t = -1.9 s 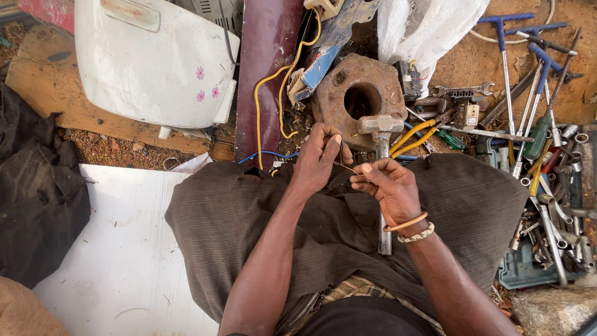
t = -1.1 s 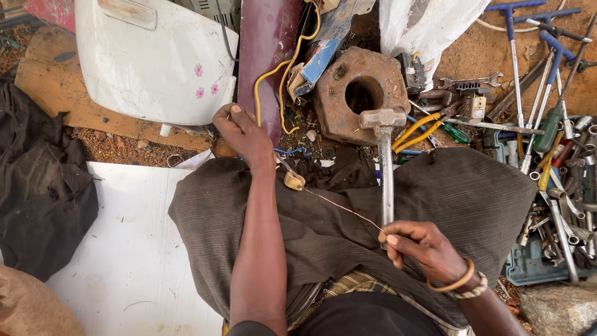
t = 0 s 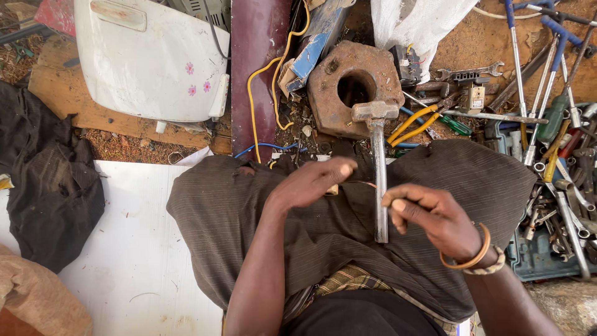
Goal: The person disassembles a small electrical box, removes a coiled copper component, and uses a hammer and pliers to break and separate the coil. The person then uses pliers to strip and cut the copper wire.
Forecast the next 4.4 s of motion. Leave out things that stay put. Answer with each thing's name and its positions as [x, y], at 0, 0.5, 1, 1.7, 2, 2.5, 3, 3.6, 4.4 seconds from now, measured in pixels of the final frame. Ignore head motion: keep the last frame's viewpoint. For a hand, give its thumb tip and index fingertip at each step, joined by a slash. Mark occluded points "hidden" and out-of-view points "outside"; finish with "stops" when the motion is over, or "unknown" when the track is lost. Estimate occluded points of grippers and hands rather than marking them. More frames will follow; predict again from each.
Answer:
small yellow-taped copper coil: [332, 189] [356, 172] [349, 183] [393, 255] [417, 279] [438, 283] [400, 218] [339, 197] [337, 184]
thin copper wire strand: [364, 184] [356, 92] [367, 142] [332, 196] [347, 212] [357, 213] [363, 142] [342, 155] [364, 160]
left hand: [345, 168]/[346, 155] [351, 156]/[355, 149] [336, 129]/[316, 150] [251, 119]/[250, 136] [267, 125]/[267, 140] [280, 125]/[276, 136] [324, 125]/[322, 104] [322, 123]/[328, 114] [360, 153]/[360, 144]
right hand: [401, 205]/[386, 206] [374, 153]/[370, 137] [332, 183]/[337, 183] [378, 244]/[378, 256] [396, 277]/[397, 285] [420, 273]/[416, 273] [394, 213]/[383, 208] [357, 193]/[350, 187] [376, 143]/[372, 136]

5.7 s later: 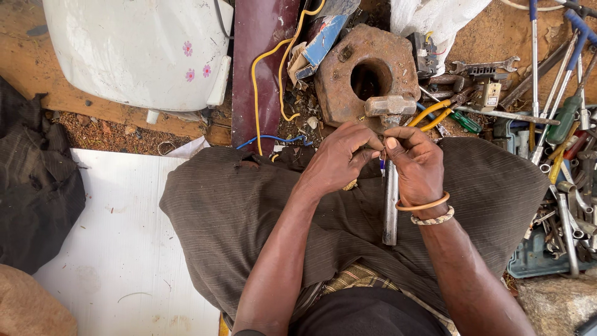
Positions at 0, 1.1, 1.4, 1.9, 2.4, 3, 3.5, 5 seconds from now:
yellow-handled pliers: [434, 113] [434, 113] [440, 109] [491, 78] [535, 64] stops
blue-handled rusty snips: [433, 123] [433, 123] [433, 123] [433, 123] [430, 120] [557, 128] outside [392, 202]
thin copper wire strand: [382, 154] [354, 153] [346, 153] [348, 155] [352, 155] [353, 144] [354, 142] [376, 140]
left hand: [378, 156]/[375, 147] [352, 137]/[353, 130] [349, 137]/[347, 132] [348, 135]/[346, 129] [348, 133]/[355, 133] [351, 129]/[352, 124] [351, 127]/[351, 120] [369, 147]/[372, 137]
right hand: [388, 142]/[387, 134] [438, 117]/[444, 114] [402, 148]/[409, 134] [475, 89]/[479, 88] [395, 152]/[391, 131] [558, 131]/[538, 124] outside [384, 229]/[367, 201]

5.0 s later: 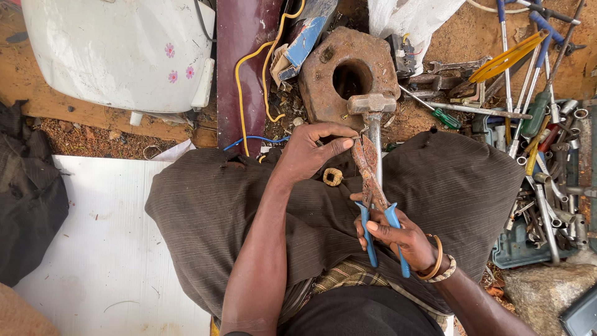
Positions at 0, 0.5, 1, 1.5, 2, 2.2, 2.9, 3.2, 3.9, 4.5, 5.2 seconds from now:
small yellow-taped copper coil: [332, 176] [332, 177] [332, 177] [337, 173] [337, 173] [336, 173] [336, 139] [318, 115] [345, 123] [348, 119] [337, 101]
blue-handled rusty snips: [375, 196] [372, 196] [370, 197] [379, 192] [481, 117] [465, 113] [431, 116] stops
thin copper wire strand: [359, 138] [356, 141] [342, 164] [286, 146] [225, 126] [225, 126] [304, 95] [256, 69] [270, 117] hidden hidden
left hand: [352, 145]/[354, 135] [353, 144]/[357, 137] [352, 139]/[359, 138] [304, 106]/[309, 96] [324, 143]/[318, 134] [338, 191]/[329, 165] [334, 153]/[332, 130] [320, 125]/[312, 107] [340, 130]/[335, 113] [332, 116]/[330, 114] [344, 117]/[325, 94]
right hand: [370, 224]/[353, 198] [365, 221]/[355, 199] [363, 222]/[352, 200] [378, 224]/[359, 195] [465, 121]/[449, 114] [449, 98]/[433, 99] [382, 144]/[378, 136] [297, 180]/[317, 171] [348, 136]/[355, 115] [347, 132]/[359, 110] [365, 157]/[355, 163]

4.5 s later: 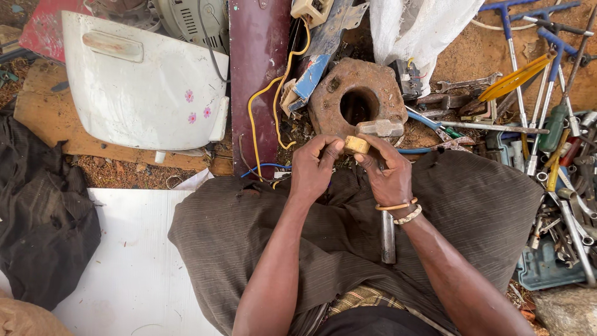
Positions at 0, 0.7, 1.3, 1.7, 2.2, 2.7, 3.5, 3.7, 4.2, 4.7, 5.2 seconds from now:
small yellow-taped copper coil: [356, 145] [346, 127] [349, 137] [352, 139] [355, 140] [355, 140] [357, 138] [354, 139] [354, 139] [330, 125] [326, 127]
metal-handled hammer: [381, 133] [382, 168] [416, 163] [420, 162] [526, 161] [551, 155] [403, 179] [429, 156] [404, 170] stops
left hand: [340, 142]/[339, 140] [353, 141]/[334, 120] [350, 149]/[348, 122] [352, 153]/[342, 122] [354, 154]/[345, 135] [355, 154]/[345, 135] [354, 152]/[344, 136] [353, 151]/[343, 133] [356, 154]/[345, 133] [328, 128]/[326, 123] [325, 128]/[326, 111]
right hand: [357, 157]/[367, 134] [376, 178]/[367, 183] [415, 194]/[406, 182] [409, 198]/[416, 175] [471, 211]/[483, 174] [498, 207]/[503, 176] [412, 200]/[419, 176] [430, 191]/[427, 169] [400, 186]/[394, 182] [400, 176]/[389, 171] [400, 175]/[388, 170]

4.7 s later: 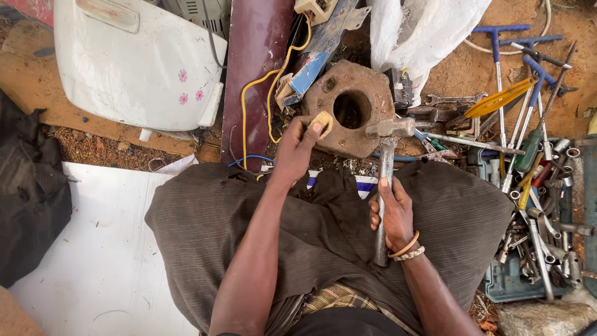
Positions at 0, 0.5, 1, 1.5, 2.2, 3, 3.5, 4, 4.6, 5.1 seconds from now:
small yellow-taped copper coil: [321, 124] [318, 125] [299, 117] [265, 115] [326, 146] [317, 156] [336, 175] [316, 163] [292, 146] [319, 150]
thin copper wire strand: hidden hidden hidden hidden [348, 156] [354, 161] [374, 152] [404, 186] outside hidden
left hand: [319, 127]/[317, 123] [316, 127]/[318, 110] [304, 127]/[295, 105] [265, 118]/[255, 105] [321, 143]/[328, 127] [342, 155]/[340, 160] [364, 182]/[368, 177] [322, 158]/[327, 145] [298, 153]/[292, 130] [312, 151]/[315, 137]
right hand: [384, 181]/[373, 176] [384, 180]/[373, 174] [375, 179]/[365, 179] [405, 143]/[404, 140] [356, 162]/[349, 155] [400, 156]/[390, 147] [409, 147]/[402, 144] [442, 209]/[437, 199] outside unknown

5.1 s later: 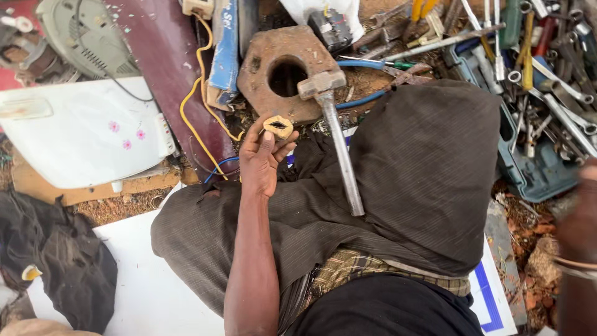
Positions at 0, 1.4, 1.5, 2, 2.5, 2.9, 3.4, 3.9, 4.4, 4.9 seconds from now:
small yellow-taped copper coil: [278, 128] [200, 127] [224, 122] [266, 132] [260, 137] [184, 154] [93, 245] [107, 234] [222, 147] [225, 138]
yellow-handled pliers: [424, 9] [424, 9] [424, 9] [424, 9] [424, 9] [424, 9] [424, 9] [424, 9] [424, 9] outside
left hand: [269, 132]/[271, 116] [191, 131]/[189, 118] [220, 123]/[217, 110] [270, 131]/[266, 119] [261, 134]/[257, 127] [156, 156]/[184, 149] [67, 267]/[96, 236] [82, 257]/[103, 225] [206, 140]/[215, 136] [226, 135]/[224, 127]

